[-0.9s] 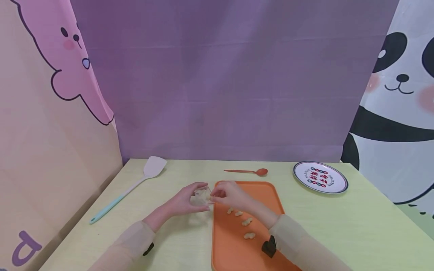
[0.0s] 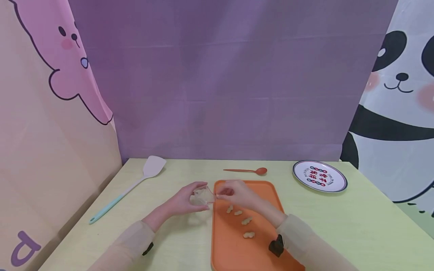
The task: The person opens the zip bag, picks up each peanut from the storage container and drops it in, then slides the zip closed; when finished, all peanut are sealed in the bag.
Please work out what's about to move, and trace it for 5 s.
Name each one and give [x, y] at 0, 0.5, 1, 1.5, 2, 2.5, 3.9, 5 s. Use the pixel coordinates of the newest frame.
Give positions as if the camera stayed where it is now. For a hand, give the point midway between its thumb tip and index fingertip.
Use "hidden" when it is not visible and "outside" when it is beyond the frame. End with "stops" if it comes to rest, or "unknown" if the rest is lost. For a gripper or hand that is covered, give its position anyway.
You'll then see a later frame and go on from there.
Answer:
right hand: [226, 196] [235, 199] [238, 206] [237, 207] [239, 207] [239, 204] [218, 198] [233, 200]

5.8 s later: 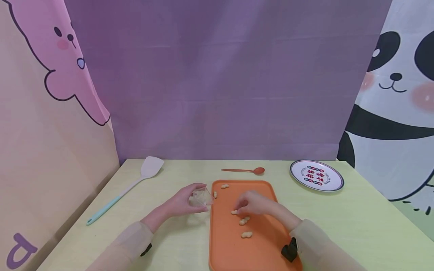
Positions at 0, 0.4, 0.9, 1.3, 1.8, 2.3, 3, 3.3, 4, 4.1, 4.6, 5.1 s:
peanut in shell: [235, 212] [234, 213] [233, 215] [234, 214] [232, 208] [218, 196] hidden hidden hidden hidden hidden hidden
right hand: [242, 209] [242, 210] [241, 212] [243, 212] [240, 206] [227, 195] [215, 198] [216, 197] [229, 199] [231, 200] [246, 206] [253, 215]

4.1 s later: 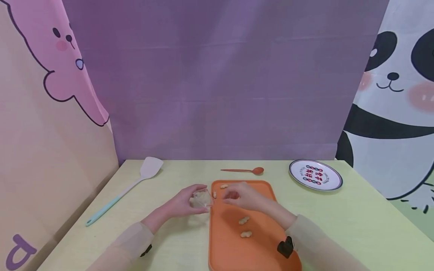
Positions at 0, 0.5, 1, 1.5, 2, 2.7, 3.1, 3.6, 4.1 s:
peanut in shell: [243, 221] [243, 221] [242, 219] [242, 217] [241, 218] [244, 219] [243, 212] [231, 202] [214, 197]
right hand: [231, 199] [246, 206] [253, 215] [253, 217] [250, 216] [255, 217] [252, 210] [240, 201] [227, 198]

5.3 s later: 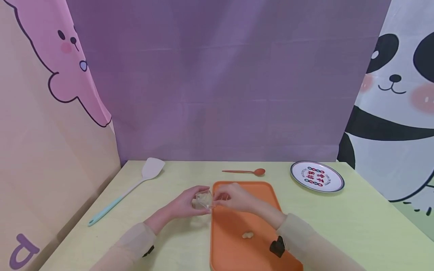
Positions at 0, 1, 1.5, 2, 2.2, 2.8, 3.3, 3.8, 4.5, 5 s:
peanut in shell: [248, 235] [247, 236] [247, 237] [247, 239] [247, 238] [243, 222] [225, 208] hidden hidden hidden
right hand: [223, 201] [249, 229] [255, 233] [255, 234] [256, 234] [251, 221] [235, 207] [220, 199] [220, 198] [224, 191]

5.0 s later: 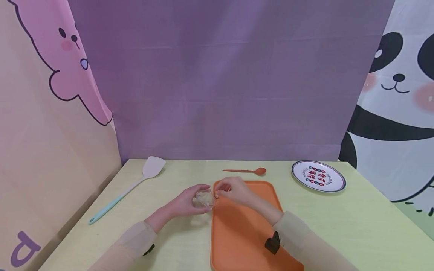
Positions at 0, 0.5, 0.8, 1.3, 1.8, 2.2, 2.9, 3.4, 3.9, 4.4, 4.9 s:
peanut in shell: [226, 186] [226, 186] [225, 186] [225, 187] [225, 190] [225, 191] [227, 187] [219, 192] hidden hidden hidden
right hand: [225, 191] [229, 184] [231, 182] [232, 184] [233, 188] [234, 191] [235, 187] [227, 192] [219, 199] [221, 194] [224, 187]

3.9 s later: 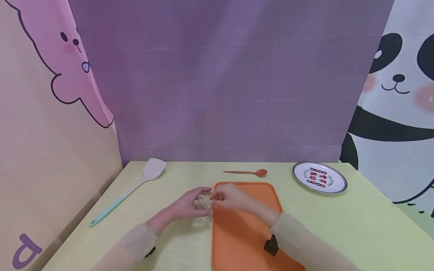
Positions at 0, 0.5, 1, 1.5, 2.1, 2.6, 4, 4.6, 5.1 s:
left hand: [220, 198] [220, 198] [219, 196] [218, 196] [218, 196] [219, 196] [220, 196] [218, 192] [216, 189]
right hand: [220, 200] [222, 196] [225, 188] [226, 193] [227, 198] [229, 198] [219, 198] [219, 196] [220, 200]

